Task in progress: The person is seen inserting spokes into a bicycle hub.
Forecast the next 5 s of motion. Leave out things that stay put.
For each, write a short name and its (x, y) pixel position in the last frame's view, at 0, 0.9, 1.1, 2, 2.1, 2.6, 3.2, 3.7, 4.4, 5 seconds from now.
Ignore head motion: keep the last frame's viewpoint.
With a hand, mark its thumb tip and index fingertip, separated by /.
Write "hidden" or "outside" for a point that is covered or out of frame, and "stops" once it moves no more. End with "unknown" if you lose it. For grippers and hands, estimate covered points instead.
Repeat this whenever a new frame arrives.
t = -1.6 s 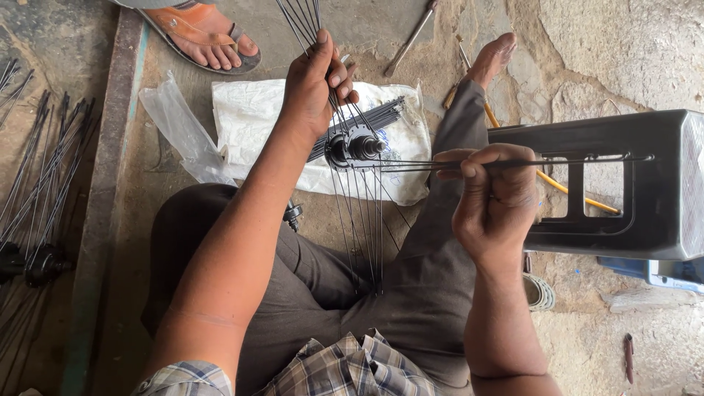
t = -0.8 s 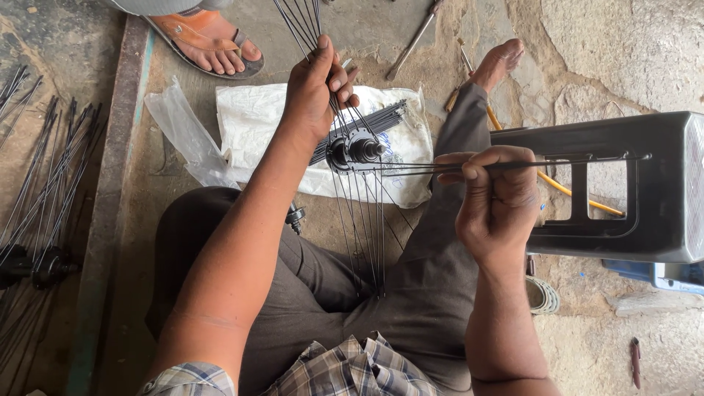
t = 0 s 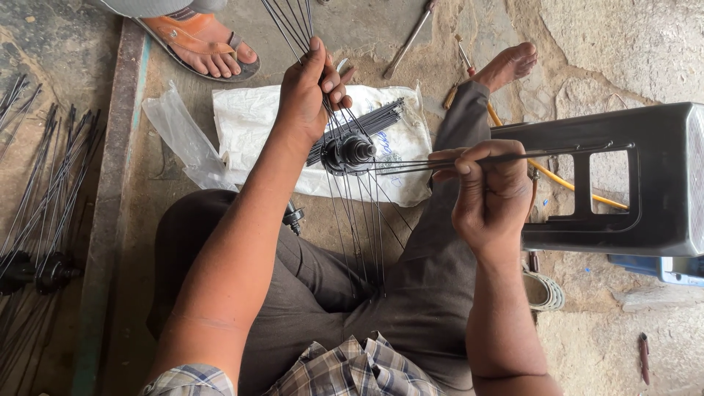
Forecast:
black bicycle hub with spokes: (348, 153) (348, 154) (347, 153) (350, 158) (348, 158) (346, 160) (344, 159) (345, 158) (337, 160) (329, 157)
small bunch of black spokes: (488, 160) (477, 150) (481, 150) (468, 141) (474, 128) (476, 157) (456, 173) (406, 161) hidden hidden
right hand: (463, 158)/(470, 152) (441, 156)/(443, 149) (447, 155)/(451, 147) (436, 144)/(440, 147) (442, 136)/(444, 140) (443, 158)/(445, 157) (436, 169)/(438, 172) (398, 167)/(394, 161) (373, 125)/(377, 139) (393, 121)/(388, 122)

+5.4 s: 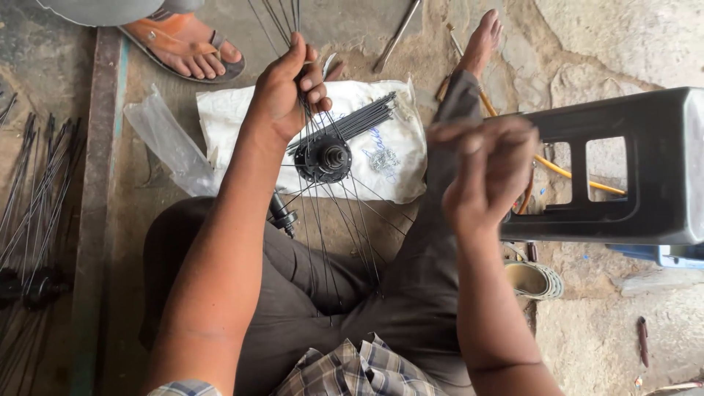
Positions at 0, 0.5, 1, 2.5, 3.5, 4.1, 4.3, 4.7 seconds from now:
black bicycle hub with spokes: (323, 158) (323, 159) (326, 158) (309, 171) (291, 167) (291, 163) stops
single black spoke: (468, 134) (450, 153) (402, 165) hidden hidden hidden hidden hidden
black spoke pair: hidden hidden hidden hidden (411, 115) (419, 123) (426, 124) (357, 141)
left hand: (293, 34)/(311, 58) (292, 36)/(312, 60) (295, 33)/(316, 58) (281, 56)/(299, 78) (268, 33)/(287, 61) (263, 25)/(284, 54) stops
right hand: (471, 136)/(480, 135) (457, 153)/(472, 145) (410, 167)/(412, 159) (351, 122)/(365, 141) (437, 112)/(435, 95) (400, 135)/(406, 128) (403, 136)/(407, 129) (367, 155)/(369, 139)

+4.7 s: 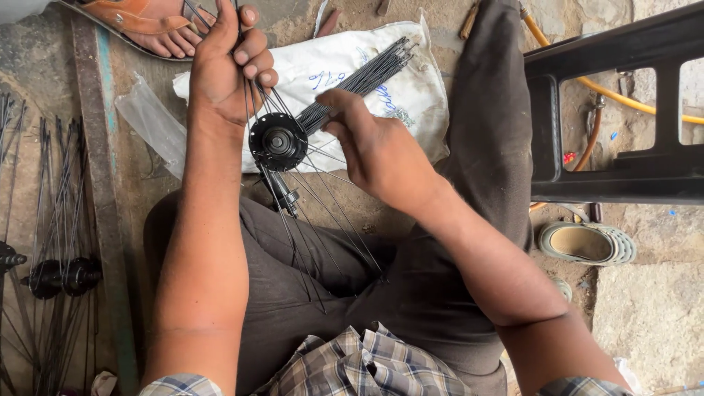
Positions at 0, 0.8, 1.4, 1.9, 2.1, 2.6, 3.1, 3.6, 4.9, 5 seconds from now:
black bicycle hub with spokes: (278, 142) (287, 141) (291, 140) (296, 141) (302, 143) (298, 144) (310, 135) (308, 138) (313, 137) (313, 136)
black spoke pair: (324, 116) (376, 171) (362, 167) hidden hidden hidden hidden hidden hidden hidden
few black spokes: hidden hidden hidden hidden hidden (414, 79) (354, 202) (353, 181) (374, 192) (374, 188)
left hand: outside/(246, 27) (217, 13)/(248, 32) (229, 16)/(254, 32) (231, 13)/(261, 33) (244, 11)/(271, 34) (232, 17)/(261, 36) (233, 21)/(262, 35) (227, 22)/(260, 36) (237, 24)/(266, 40) (238, 22)/(267, 40)
right hand: (339, 130)/(339, 111) (332, 164)/(324, 163) (326, 161)/(319, 161) (384, 81)/(382, 89) (368, 88)/(378, 108) (426, 53)/(421, 55) (347, 202)/(360, 193) (325, 178)/(331, 169) (351, 188)/(356, 184) (349, 186)/(353, 180)

